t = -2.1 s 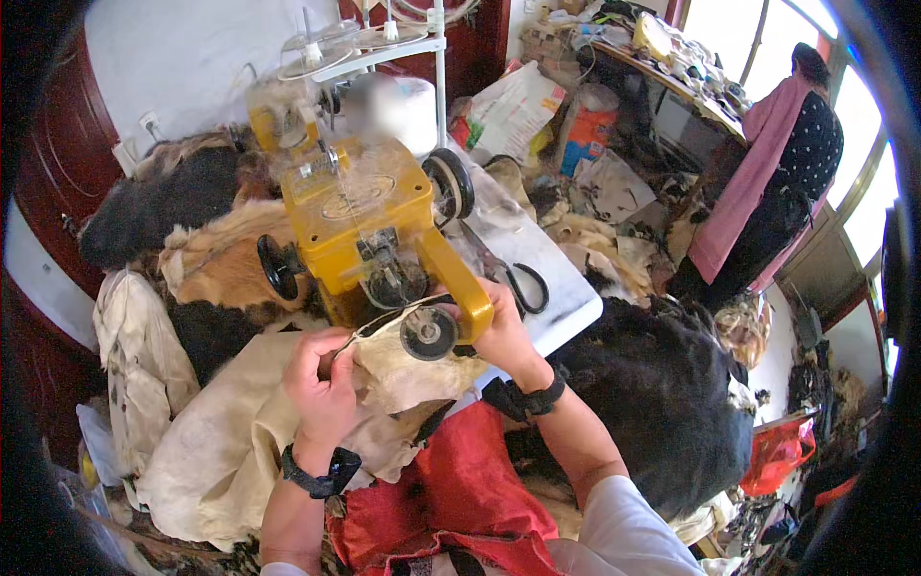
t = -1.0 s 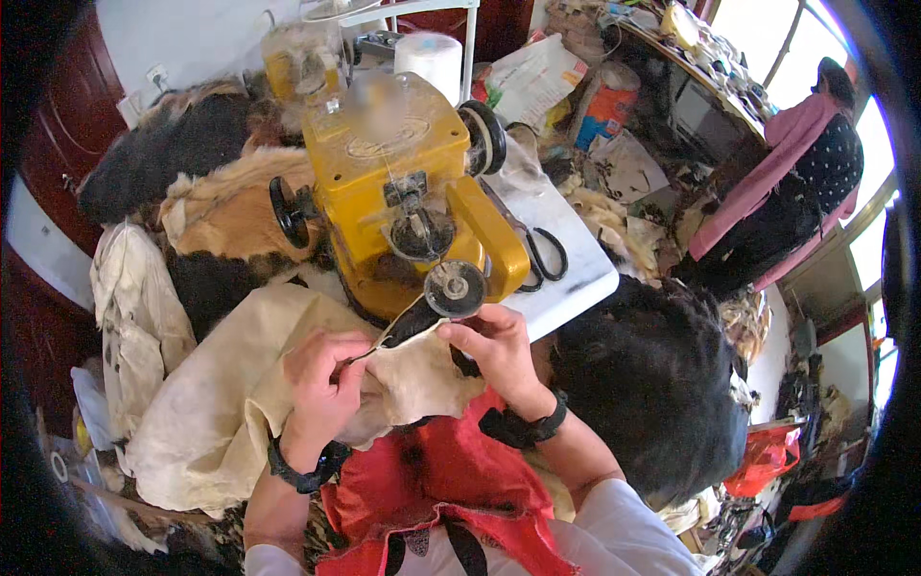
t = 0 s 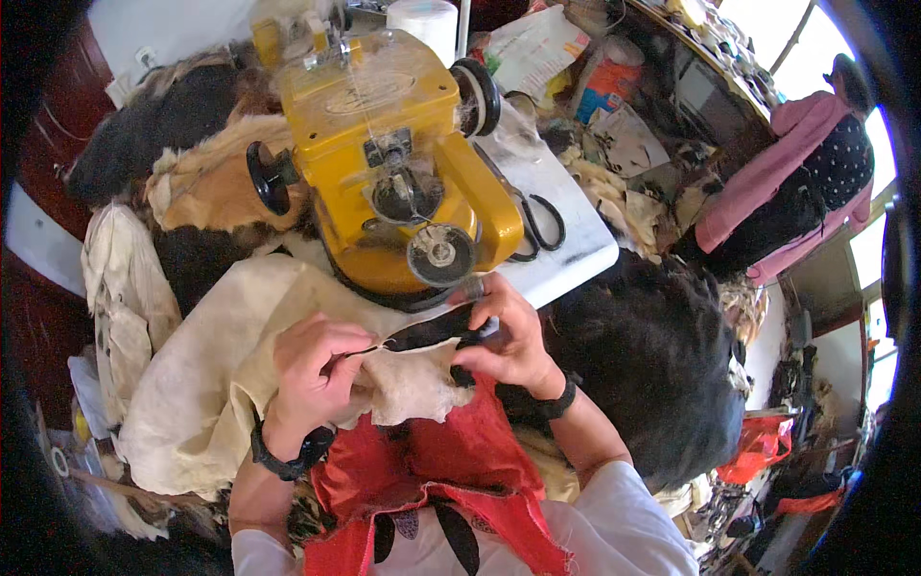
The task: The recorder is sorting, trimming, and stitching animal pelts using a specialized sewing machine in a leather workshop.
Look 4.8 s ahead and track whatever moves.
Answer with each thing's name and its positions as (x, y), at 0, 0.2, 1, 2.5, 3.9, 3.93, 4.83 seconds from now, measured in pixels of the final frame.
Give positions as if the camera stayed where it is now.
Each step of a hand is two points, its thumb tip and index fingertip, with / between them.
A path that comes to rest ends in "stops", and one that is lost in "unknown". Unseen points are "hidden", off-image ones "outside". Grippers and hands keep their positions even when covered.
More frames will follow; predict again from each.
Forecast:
left hand: (364, 346)/(362, 346) (365, 345)/(364, 345) (369, 332)/(365, 328) (370, 333)/(365, 330) (334, 272)/(327, 265) (332, 272)/(326, 265) (347, 275)/(344, 263)
right hand: (450, 358)/(454, 322) (445, 354)/(437, 326) (449, 340)/(450, 302) (448, 324)/(449, 301) (443, 237)/(442, 221) (443, 236)/(442, 221) (468, 225)/(461, 215)

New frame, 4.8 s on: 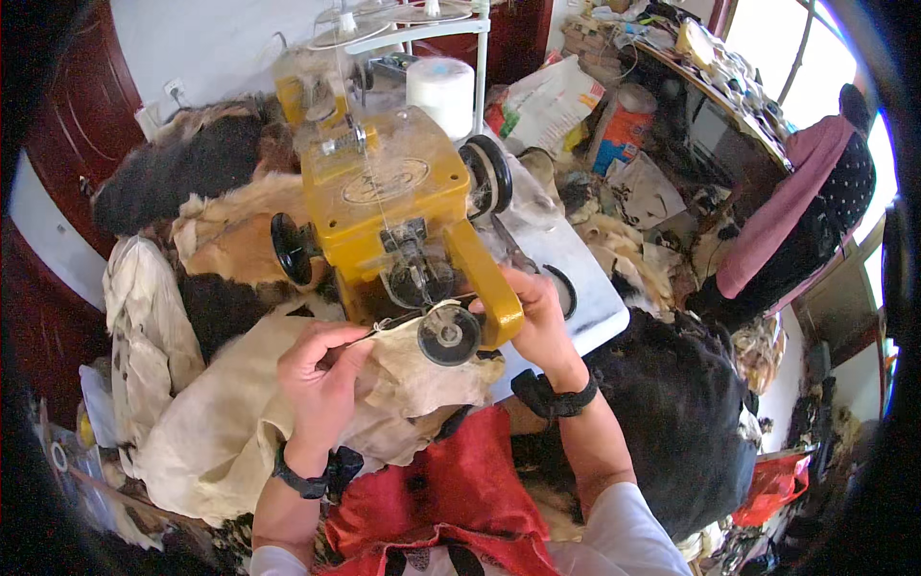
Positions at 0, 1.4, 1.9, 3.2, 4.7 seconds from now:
left hand: (363, 345)/(360, 334) (406, 331)/(399, 319) (394, 336)/(380, 330) (410, 331)/(394, 331) (410, 333)/(402, 320)
right hand: (479, 302)/(472, 293) (524, 285)/(522, 283) (525, 285)/(525, 284) (533, 286)/(533, 289) (503, 289)/(503, 279)

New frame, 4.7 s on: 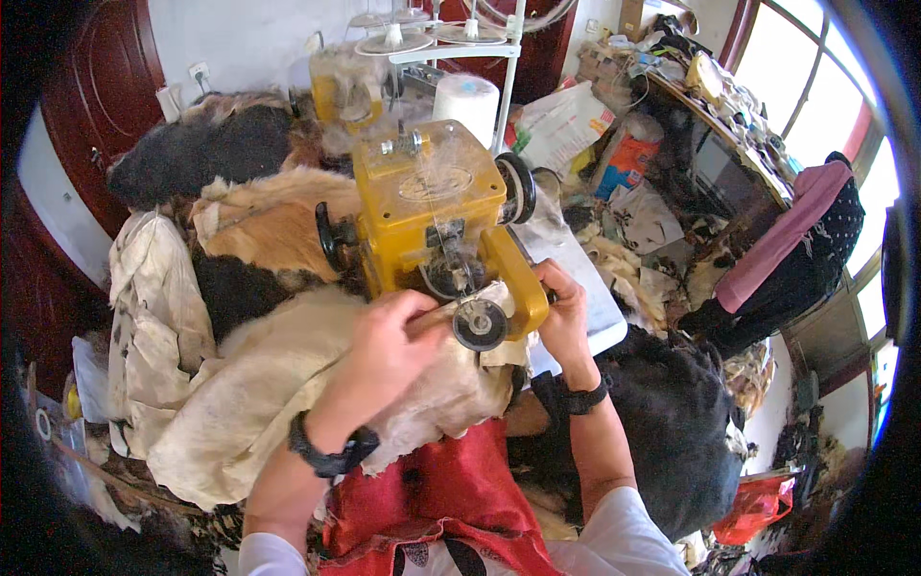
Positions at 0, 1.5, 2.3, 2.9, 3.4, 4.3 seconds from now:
cream pelt with black fur: (305, 386) (377, 385) (317, 384) (344, 377) (342, 421) (267, 440)
left hand: (439, 324)/(433, 311) (320, 209)/(346, 234) (363, 432)/(374, 400) (340, 433)/(354, 414) (301, 443)/(309, 430) (337, 459)/(352, 431)
right hand: (521, 293)/(521, 284) (517, 304)/(510, 283) (522, 325)/(514, 317) (507, 348)/(508, 351) (500, 420)/(491, 429) (342, 446)/(346, 422)

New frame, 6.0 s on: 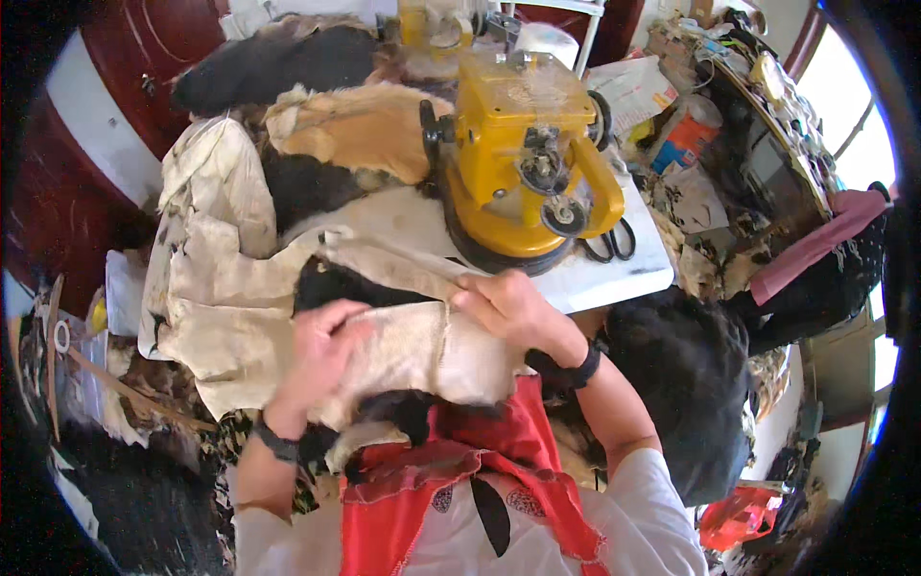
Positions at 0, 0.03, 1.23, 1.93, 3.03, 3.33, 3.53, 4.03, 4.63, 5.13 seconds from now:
cream pelt with black fur: (353, 317) (357, 321) (315, 315) (305, 319) (321, 301) (366, 318) (406, 315) (443, 298) (496, 283) (504, 288)
left hand: (381, 336)/(383, 320) (371, 321)/(373, 311) (399, 325)/(411, 287) (375, 298)/(381, 290) (398, 315)/(410, 297) (399, 273)/(414, 259) (443, 256)/(463, 244) (475, 212)/(482, 202) stops
right hand: (448, 305)/(460, 290) (448, 311)/(459, 294) (453, 347)/(442, 283) (449, 334)/(453, 309) (464, 320)/(467, 301) (473, 303)/(482, 288) (519, 312)/(514, 293) (566, 239)/(561, 229) (561, 232)/(557, 205) (556, 233)/(553, 204)

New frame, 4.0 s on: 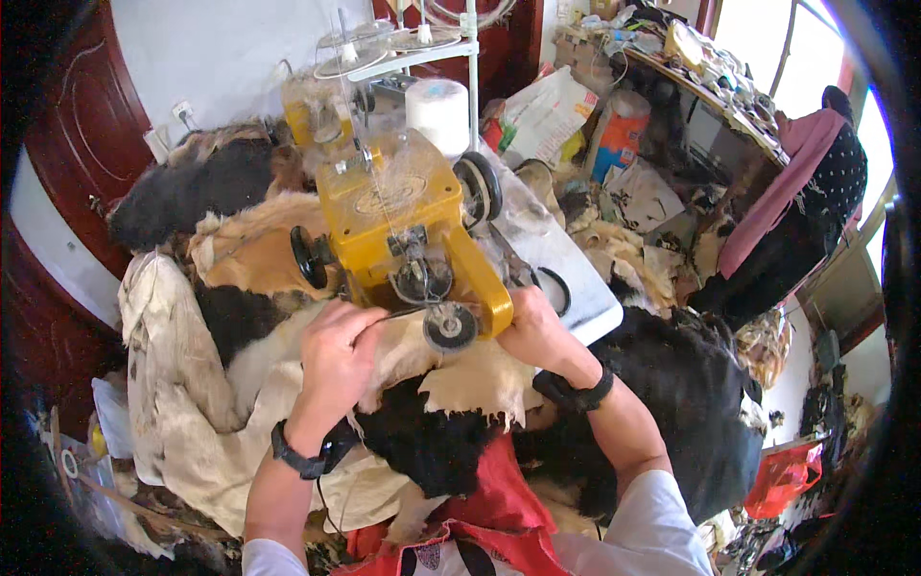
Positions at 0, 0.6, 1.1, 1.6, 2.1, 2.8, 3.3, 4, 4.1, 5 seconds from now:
cream pelt with black fur: (367, 418) (411, 396) (421, 399) (411, 409) (415, 406) (432, 407) (435, 406) (452, 408) (457, 405) (462, 407)
left hand: (376, 327)/(380, 317) (372, 337)/(374, 323) (368, 334)/(369, 321) (380, 336)/(400, 322) (387, 328)/(381, 327) (391, 330)/(387, 328) (381, 327)/(369, 334) (405, 324)/(397, 323) (401, 320)/(392, 322) (413, 325)/(406, 315)
right hand: (484, 323)/(476, 314) (473, 322)/(459, 296) (469, 322)/(458, 293) (490, 310)/(470, 287) (497, 308)/(479, 297) (513, 304)/(511, 305) (522, 310)/(519, 316) (553, 310)/(550, 317) (552, 310)/(547, 318) (559, 316)/(558, 327)

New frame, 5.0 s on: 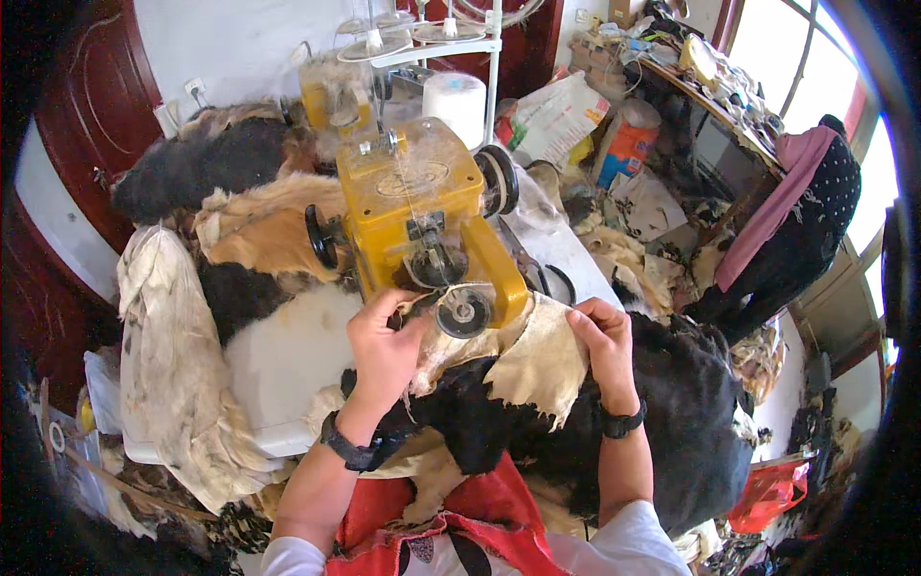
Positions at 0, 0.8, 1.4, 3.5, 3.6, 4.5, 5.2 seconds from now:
cream pelt with black fur: (468, 396) (471, 399) (457, 396) (566, 506) (554, 486) (201, 402) (263, 389)
black sewing machine handwheel: (321, 236) (321, 236) (329, 241) (308, 254) (308, 254) (308, 254) hidden
left hand: (426, 310)/(420, 300) (439, 313)/(430, 298) (344, 248)/(320, 206) (354, 446)/(351, 437) (297, 447)/(298, 439) (154, 361)/(130, 334) (242, 460)/(220, 425)
right hand: (569, 312)/(567, 323) (555, 325)/(563, 322) (513, 325)/(528, 307) (748, 451)/(732, 438) (741, 367)/(741, 364) (323, 417)/(286, 409) (322, 208)/(338, 188)

